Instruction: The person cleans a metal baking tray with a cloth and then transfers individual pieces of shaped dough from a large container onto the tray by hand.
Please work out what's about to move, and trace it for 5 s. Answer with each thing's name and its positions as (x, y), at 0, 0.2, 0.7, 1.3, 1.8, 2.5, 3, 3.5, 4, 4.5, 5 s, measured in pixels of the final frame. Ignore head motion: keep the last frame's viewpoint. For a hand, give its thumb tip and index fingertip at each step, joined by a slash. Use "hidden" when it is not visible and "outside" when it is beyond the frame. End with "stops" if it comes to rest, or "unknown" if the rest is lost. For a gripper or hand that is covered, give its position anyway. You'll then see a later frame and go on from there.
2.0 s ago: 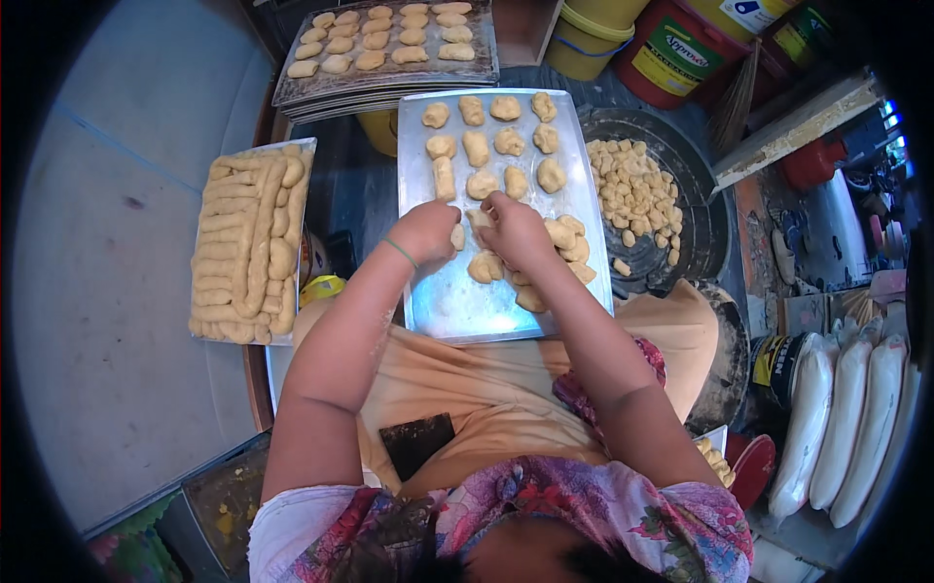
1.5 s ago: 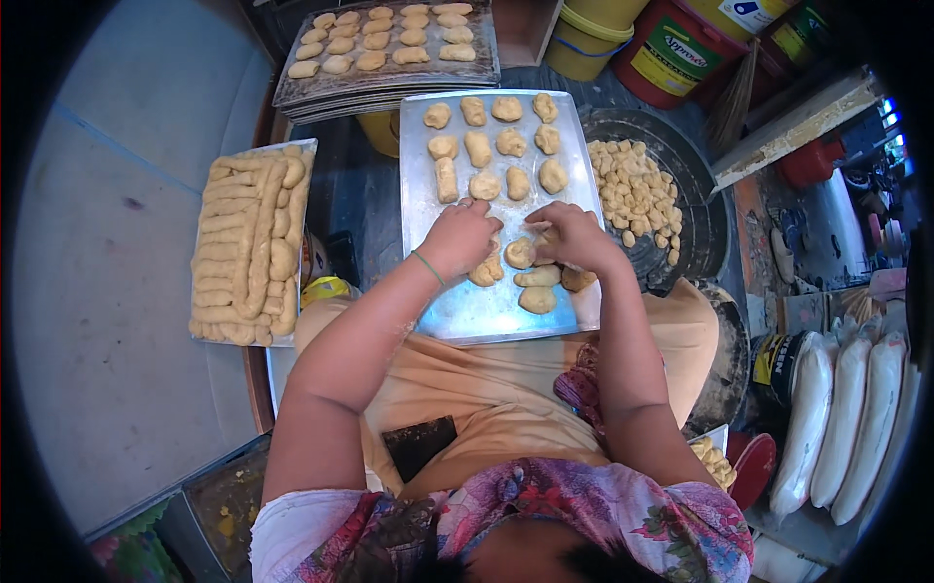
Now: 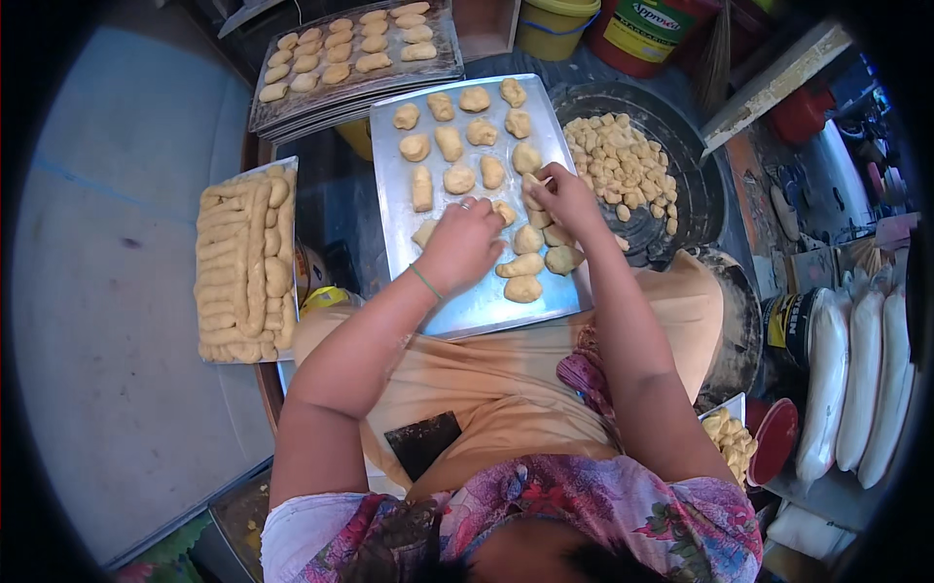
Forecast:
lumpy dough piece: hidden hidden (457, 269) (445, 275) (438, 283) stops
long tapered dough piece: (520, 265) (520, 265) (520, 265) (497, 285) (503, 283) (497, 279) (504, 285) (512, 290) (492, 289) (487, 278) (487, 283)
round dough piece: (527, 239) (527, 239) (527, 239) (527, 239) (527, 239) (527, 239) (527, 239) (527, 239) (513, 260) stops
small oblong dough piece: (522, 289) (522, 289) (522, 289) (522, 289) (511, 305) (552, 311) (550, 282) (549, 257) (549, 252) (549, 247) (543, 267)
plump round dough piece: (563, 259) (563, 259) (563, 259) (556, 284) (550, 304) (581, 261) hidden hidden hidden hidden hidden
left hand: (497, 238)/(491, 220) (503, 252)/(497, 239) (458, 285)/(439, 264) (448, 282)/(435, 259) (501, 304)/(497, 272) (546, 311)/(542, 289) (544, 234)/(535, 216) (502, 286)/(497, 263) (479, 260)/(462, 259) (486, 283)/(478, 261) (507, 274)/(509, 251)
right hand: (531, 187)/(546, 175) (542, 227)/(554, 190) (543, 265)/(535, 228) (506, 298)/(498, 267) (527, 306)/(518, 247) (555, 245)/(552, 229) (601, 215)/(600, 189) (532, 248)/(552, 231) (504, 262)/(512, 242) (536, 246)/(544, 226) (538, 231)/(541, 222)

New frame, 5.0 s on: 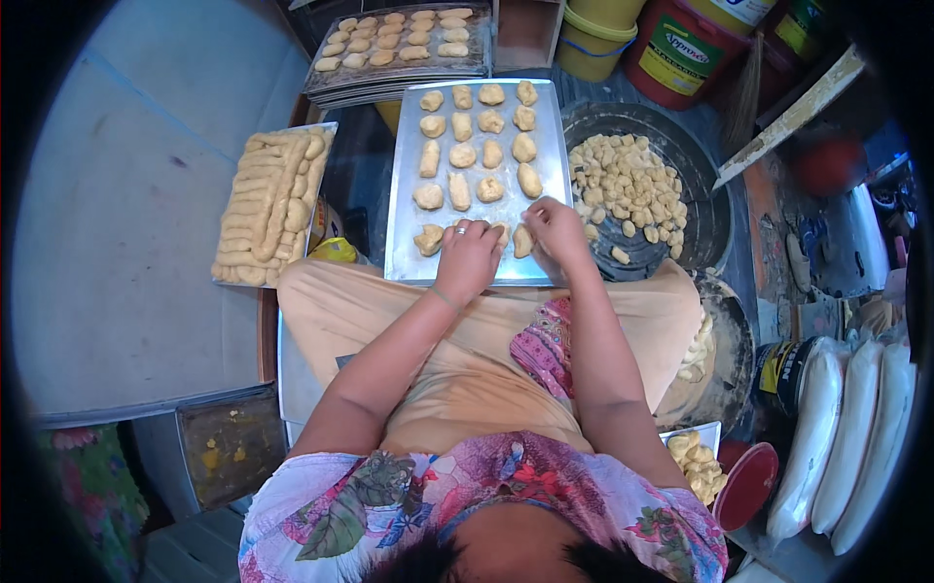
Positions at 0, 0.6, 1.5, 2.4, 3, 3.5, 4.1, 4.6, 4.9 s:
left hand: (495, 247)/(500, 226) (434, 236)/(431, 220) (434, 240)/(442, 220) (469, 199)/(460, 182) (500, 201)/(494, 185) (458, 164)/(448, 146) (453, 147)/(439, 123) (465, 131)/(450, 111) (510, 198)/(506, 181)
right hand: (530, 213)/(536, 208) (520, 199)/(536, 178) (507, 246)/(493, 222) (510, 222)/(505, 198) (529, 199)/(525, 182) (524, 200)/(527, 173) (539, 206)/(546, 173) (546, 216)/(548, 194) (539, 235)/(541, 214)

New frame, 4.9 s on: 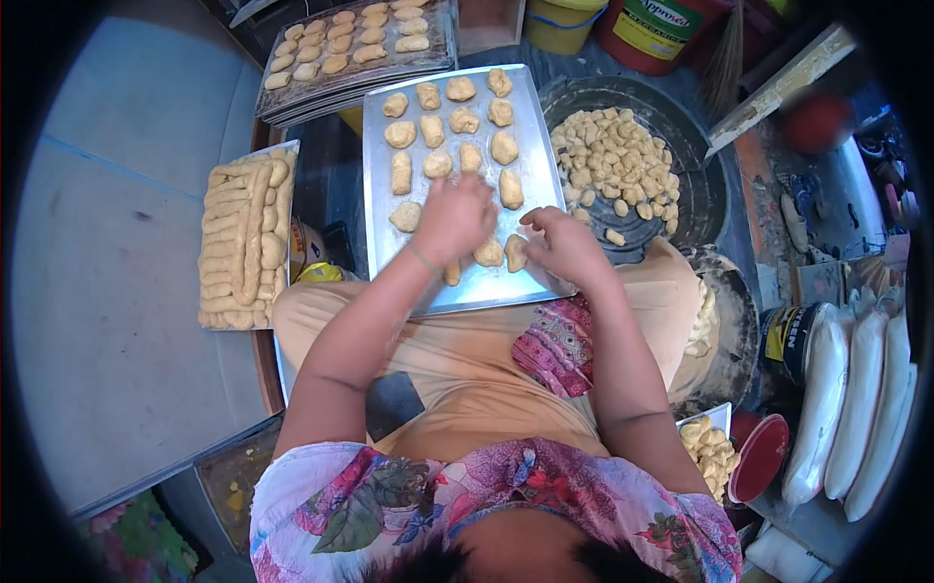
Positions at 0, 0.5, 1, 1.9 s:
left hand: (493, 205)/(486, 185) (491, 261)/(489, 237) (413, 249)/(405, 234) (394, 225)/(390, 208)
right hand: (529, 242)/(529, 217) (521, 253)/(513, 223) (519, 205)/(508, 184) (512, 211)/(513, 202)

